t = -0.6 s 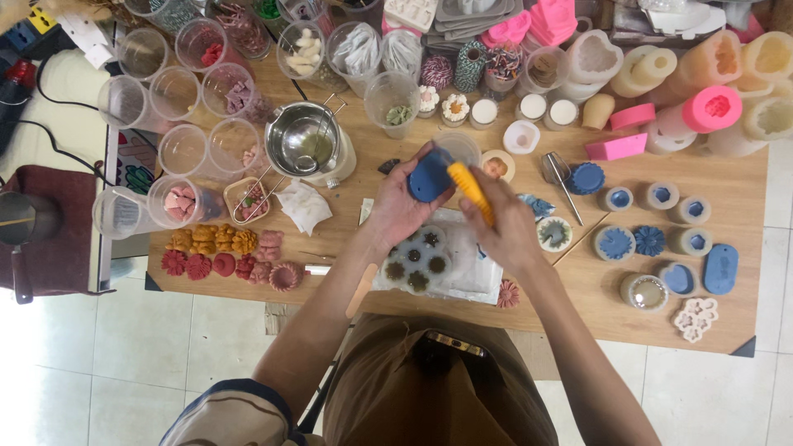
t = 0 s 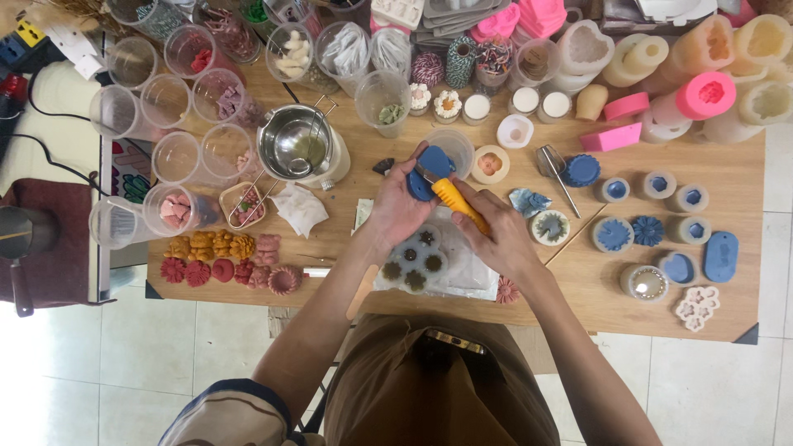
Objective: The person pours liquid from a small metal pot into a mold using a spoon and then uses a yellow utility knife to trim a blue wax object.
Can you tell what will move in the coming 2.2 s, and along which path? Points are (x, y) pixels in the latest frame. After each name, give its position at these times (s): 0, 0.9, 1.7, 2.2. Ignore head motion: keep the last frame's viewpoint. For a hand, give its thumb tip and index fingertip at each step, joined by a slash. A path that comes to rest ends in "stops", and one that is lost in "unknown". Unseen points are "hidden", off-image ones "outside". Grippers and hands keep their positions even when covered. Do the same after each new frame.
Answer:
yellow utility knife: (456, 203) (473, 186) (479, 185) (484, 198)
right hand: (454, 216)/(457, 178) (469, 199)/(477, 168) (476, 195)/(485, 168) (481, 214)/(488, 180)

